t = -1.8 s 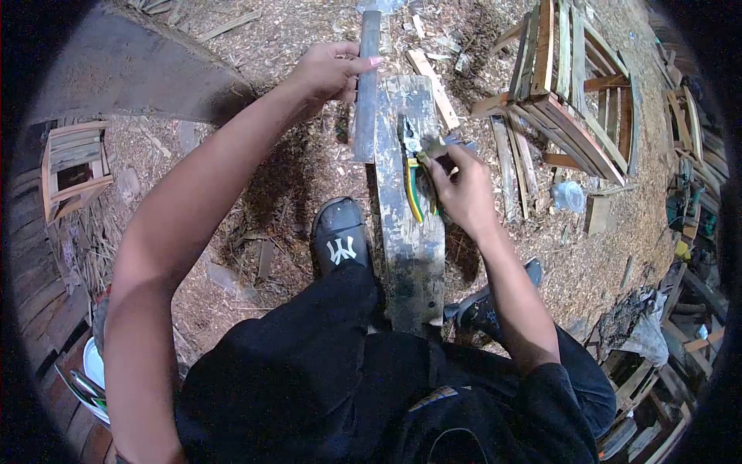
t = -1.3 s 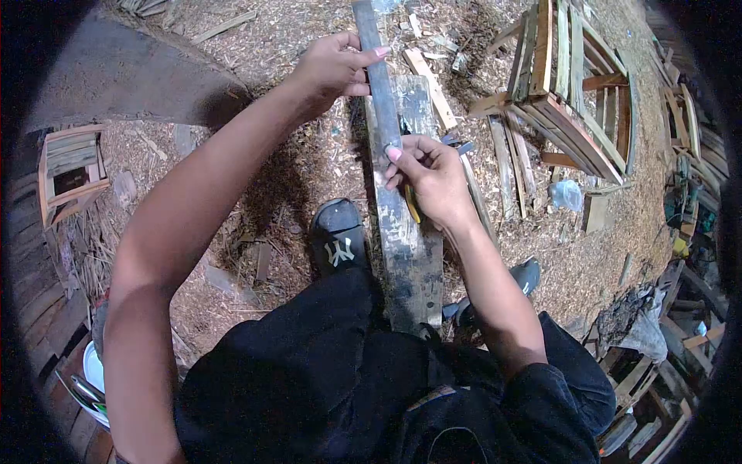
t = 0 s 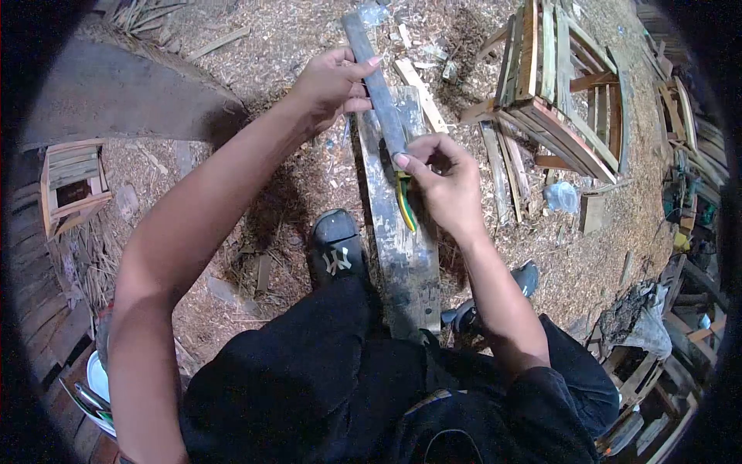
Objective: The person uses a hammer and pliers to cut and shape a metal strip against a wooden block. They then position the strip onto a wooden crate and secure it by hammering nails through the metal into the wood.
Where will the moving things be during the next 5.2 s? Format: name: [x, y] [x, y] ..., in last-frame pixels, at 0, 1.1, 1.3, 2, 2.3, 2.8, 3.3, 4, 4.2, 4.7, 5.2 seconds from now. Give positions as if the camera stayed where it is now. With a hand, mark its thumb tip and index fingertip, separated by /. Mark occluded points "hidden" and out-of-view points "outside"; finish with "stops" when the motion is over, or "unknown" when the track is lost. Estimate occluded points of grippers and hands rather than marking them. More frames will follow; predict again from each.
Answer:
grey flat strip: [378, 90] [671, 106] [618, 78] [574, 73] [575, 76] [573, 74] [574, 74] stops
left hand: [379, 60]/[375, 64] [477, 18]/[466, 29] [495, 12]/[484, 21] outside/[469, 12] [487, 2]/[478, 16] [492, 5]/[480, 19] [489, 6]/[480, 19] [490, 12]/[483, 23] stops
right hand: [400, 162]/[407, 145] [669, 162]/[662, 155] [616, 107]/[611, 112] [580, 102]/[575, 111] [576, 92]/[571, 100] [575, 90]/[570, 97] [575, 94]/[576, 102] [579, 95]/[577, 104] [582, 96]/[580, 104] [579, 95]/[576, 102] [582, 95]/[582, 103]

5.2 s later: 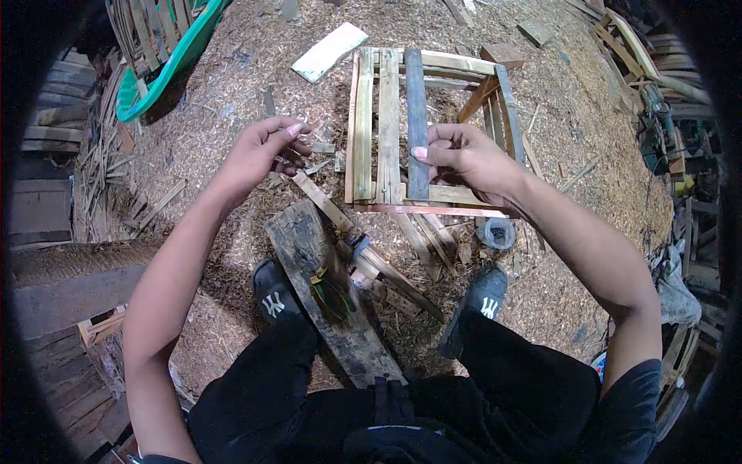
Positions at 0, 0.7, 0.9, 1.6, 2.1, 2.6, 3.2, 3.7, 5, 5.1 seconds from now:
left hand: [297, 125]/[307, 132] [291, 131]/[300, 136] [279, 156]/[284, 160] [328, 233]/[321, 221] [338, 235]/[342, 223] [327, 225]/[330, 213] [276, 253]/[270, 242] [257, 269]/[249, 261] [370, 98]/[375, 63] [382, 117]/[411, 76]
right hand: [412, 155]/[422, 159] [411, 152]/[419, 151] [415, 136]/[428, 138] [460, 261]/[461, 251] [509, 242]/[506, 236] [501, 238]/[497, 230] [507, 230]/[499, 226] [514, 226]/[499, 223] [483, 59]/[480, 54] [455, 50]/[454, 48]

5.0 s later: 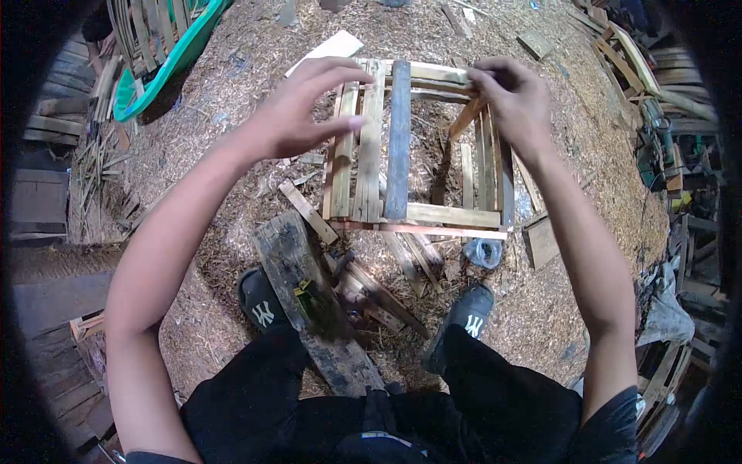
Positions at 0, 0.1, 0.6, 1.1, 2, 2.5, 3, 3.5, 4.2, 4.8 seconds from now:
left hand: [353, 113]/[360, 77] [366, 133]/[396, 90] [374, 155]/[405, 109] [375, 155]/[405, 109] [376, 156]/[403, 109] [374, 153]/[406, 109] [375, 151]/[405, 109] [375, 153]/[405, 108] [339, 161]/[359, 110] [282, 184]/[296, 138]
right hand: [474, 73]/[472, 67] [445, 63]/[444, 60] [405, 55]/[408, 49] [403, 57]/[404, 53] [401, 61]/[403, 57] [407, 57]/[401, 51] [403, 62]/[400, 54] [405, 62]/[401, 54] [432, 165]/[414, 150] [392, 289]/[383, 278]

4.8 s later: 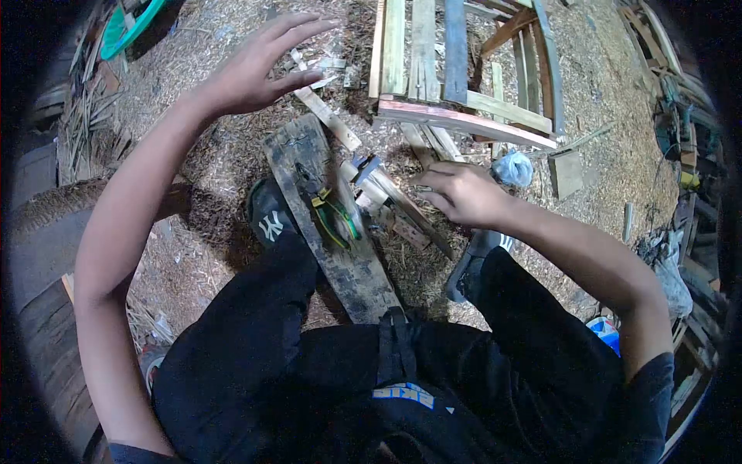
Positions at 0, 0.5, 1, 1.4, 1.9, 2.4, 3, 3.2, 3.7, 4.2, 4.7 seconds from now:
wooden-handled hammer: [401, 202] [398, 198] [419, 193] [457, 187] [577, 36] outside outside outside outside outside outside
left hand: [311, 72]/[332, 21] [290, 91]/[313, 45] [289, 90]/[314, 46] outside outside outside stops
right hand: [428, 196]/[418, 184] [394, 201]/[395, 187] [413, 188]/[420, 176] [481, 195]/[452, 178] [581, 55]/[569, 29] [543, 6]/outside [539, 10]/outside [538, 0]/outside [538, 7]/outside [534, 9]/outside [535, 6]/outside

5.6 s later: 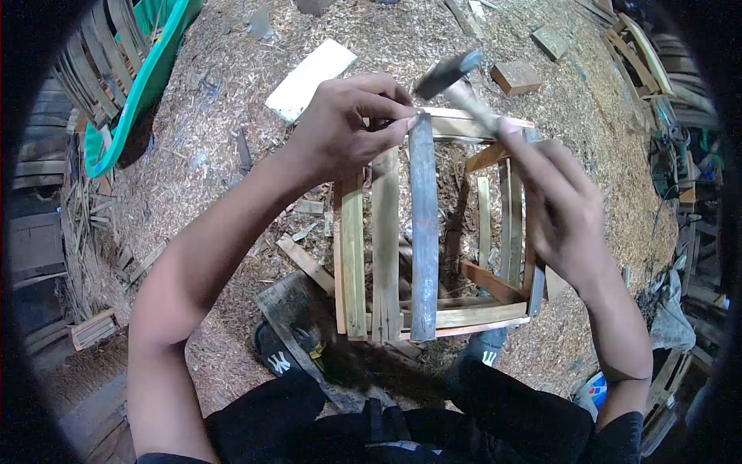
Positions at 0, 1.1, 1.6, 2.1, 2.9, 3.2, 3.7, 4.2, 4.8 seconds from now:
wooden-handled hammer: [495, 126] [491, 130] [486, 133] [481, 136] [500, 144] [500, 144] [482, 137] stops
left hand: [402, 129]/[410, 119] [415, 164]/[408, 114] unknown
right hand: [530, 179]/[499, 125] [534, 190]/[496, 126] [533, 191]/[486, 132] [531, 192]/[490, 135] [526, 184]/[503, 130] [526, 182]/[507, 125] [537, 200]/[493, 141] [537, 196]/[512, 132] [538, 198]/[494, 144]

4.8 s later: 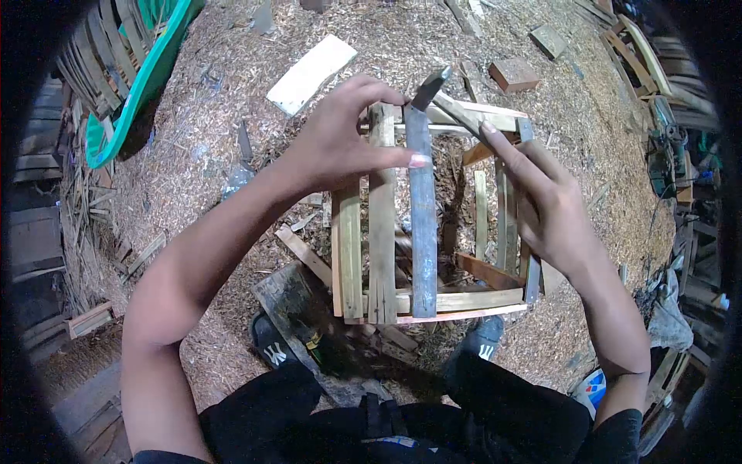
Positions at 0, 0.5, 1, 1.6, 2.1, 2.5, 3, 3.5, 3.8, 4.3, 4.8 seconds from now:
wooden-handled hammer: [480, 128] [473, 125] [497, 117] [475, 125] [476, 123] [498, 114] [500, 109] [492, 121] [489, 126] [491, 125] [501, 124]
left hand: [414, 165]/[399, 108] [411, 161]/[399, 108] [412, 162]/[400, 108] [419, 166]/[397, 108] [416, 164]/[402, 107] [421, 169]/[401, 112] [414, 168]/[396, 106] [429, 175]/[392, 93] [410, 207]/[416, 100] [414, 120]/[413, 86] [416, 116]/[410, 106]
right hand: [533, 185]/[488, 131] [529, 186]/[482, 132] [533, 177]/[498, 123] [526, 181]/[479, 129] [524, 178]/[481, 125] [521, 175]/[498, 116] [529, 169]/[502, 102] [522, 166]/[499, 110] [519, 169]/[494, 114] [516, 167]/[496, 115] [521, 160]/[506, 108]

